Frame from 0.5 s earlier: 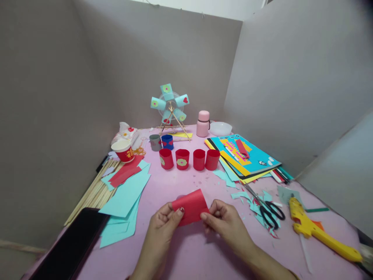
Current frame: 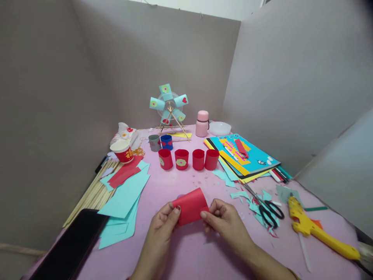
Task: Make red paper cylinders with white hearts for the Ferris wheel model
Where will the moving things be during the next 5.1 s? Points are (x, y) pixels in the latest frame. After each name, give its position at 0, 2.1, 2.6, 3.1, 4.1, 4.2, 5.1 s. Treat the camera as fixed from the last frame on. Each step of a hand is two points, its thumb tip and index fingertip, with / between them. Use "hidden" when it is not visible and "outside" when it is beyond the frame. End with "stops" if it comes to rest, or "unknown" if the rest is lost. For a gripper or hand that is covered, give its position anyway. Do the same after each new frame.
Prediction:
red paper cylinder with white heart: (191, 207) (194, 211) (195, 205) (196, 200) (195, 203) (197, 205) (200, 210)
right hand: (199, 211)/(210, 219) (204, 220)/(210, 219) unknown

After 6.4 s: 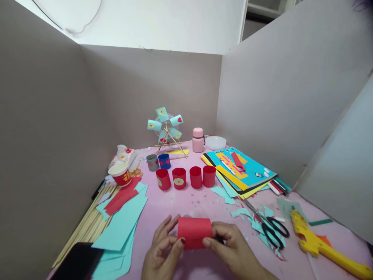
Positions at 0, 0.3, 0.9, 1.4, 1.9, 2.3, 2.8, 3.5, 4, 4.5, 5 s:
red paper cylinder with white heart: (195, 233) (194, 231) (196, 223) (186, 241) (192, 254) (198, 246) (194, 248) (196, 251) (190, 238) (194, 236) (194, 236)
left hand: (180, 238)/(183, 252) (184, 238)/(185, 238) (180, 239)/(174, 224) (187, 261)/(162, 216) (193, 266)/(174, 223) (178, 255)/(174, 215) (178, 246)/(184, 238) (177, 253)/(184, 235) (180, 235)/(188, 248) (185, 238)/(194, 250) (188, 241)/(196, 242)
right hand: (203, 239)/(207, 252) (202, 238)/(205, 251) (209, 240)/(207, 249) (204, 252)/(193, 255) (202, 227)/(198, 238) (205, 225)/(205, 228) (209, 226)/(206, 238) (208, 229)/(208, 240) (202, 242)/(194, 247) (204, 231)/(205, 244) (204, 231)/(207, 244)

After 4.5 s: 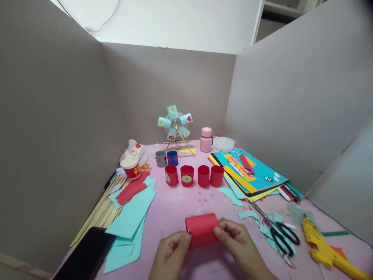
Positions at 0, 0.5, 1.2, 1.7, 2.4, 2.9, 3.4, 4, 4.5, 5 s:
red paper cylinder with white heart: (202, 230) (202, 230) (205, 226) (203, 228) (201, 231) (201, 232) (197, 228) (175, 191) (178, 199) (181, 200)
left hand: (195, 231)/(202, 244) (197, 235)/(204, 237) (194, 237)/(195, 222) (192, 230)/(196, 230) (190, 229)/(194, 233) (195, 232)/(197, 234) (196, 234)/(198, 236) (175, 195)/(176, 200) (168, 203)/(168, 187) (180, 197)/(184, 192)
right hand: (213, 227)/(213, 240) (213, 226)/(214, 239) (215, 226)/(213, 235) (214, 226)/(211, 235) (212, 226)/(209, 236) (211, 228)/(209, 238) (209, 232)/(206, 240) (210, 222)/(209, 233) (208, 225)/(208, 235) (209, 227)/(208, 236)

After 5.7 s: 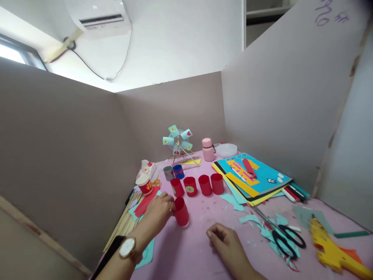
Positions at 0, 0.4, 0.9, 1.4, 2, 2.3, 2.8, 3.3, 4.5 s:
red paper cylinder with white heart: (179, 211) (177, 213) (156, 211) (165, 208) (173, 192) (175, 202) (175, 201) (174, 201) (202, 224)
right hand: (208, 232)/(208, 240) (208, 232)/(208, 240) (208, 233)/(208, 242) (208, 234)/(209, 243) (208, 235)/(207, 243) (208, 236)/(207, 245) (208, 237)/(207, 245) (208, 237)/(206, 244) (209, 224)/(204, 231)

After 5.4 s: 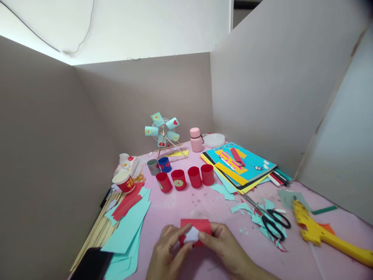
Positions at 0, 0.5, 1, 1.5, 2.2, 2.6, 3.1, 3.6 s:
red paper cylinder with white heart: (195, 232) (197, 228) (196, 229) (197, 227) (194, 228) (186, 227) (155, 200) (156, 201)
left hand: (191, 242)/(193, 226) (189, 242)/(183, 216) (189, 238)/(190, 223) (190, 240)/(191, 224) (183, 231)/(183, 219) (173, 225)/(171, 214) (151, 200)/(157, 189) (151, 201)/(155, 188)
right hand: (200, 235)/(190, 232) (200, 231)/(190, 226) (200, 234)/(191, 228) (201, 232)/(192, 225) (204, 217)/(195, 225) (201, 225)/(199, 235) stops

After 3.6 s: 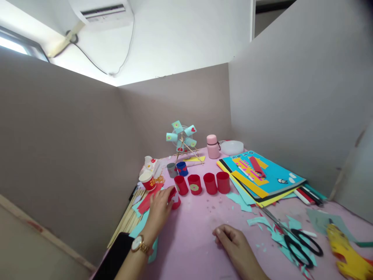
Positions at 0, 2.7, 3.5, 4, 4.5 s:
black smartphone: (114, 255) (122, 256) outside stops
left hand: (170, 199)/(174, 187) (118, 265)/(114, 251) (215, 253)/(217, 246) (215, 252)/(220, 246) (216, 250)/(221, 246)
right hand: (215, 227)/(213, 238) (215, 234)/(216, 249) (220, 247)/(220, 253) (229, 247)/(228, 250) (221, 233)/(226, 231)

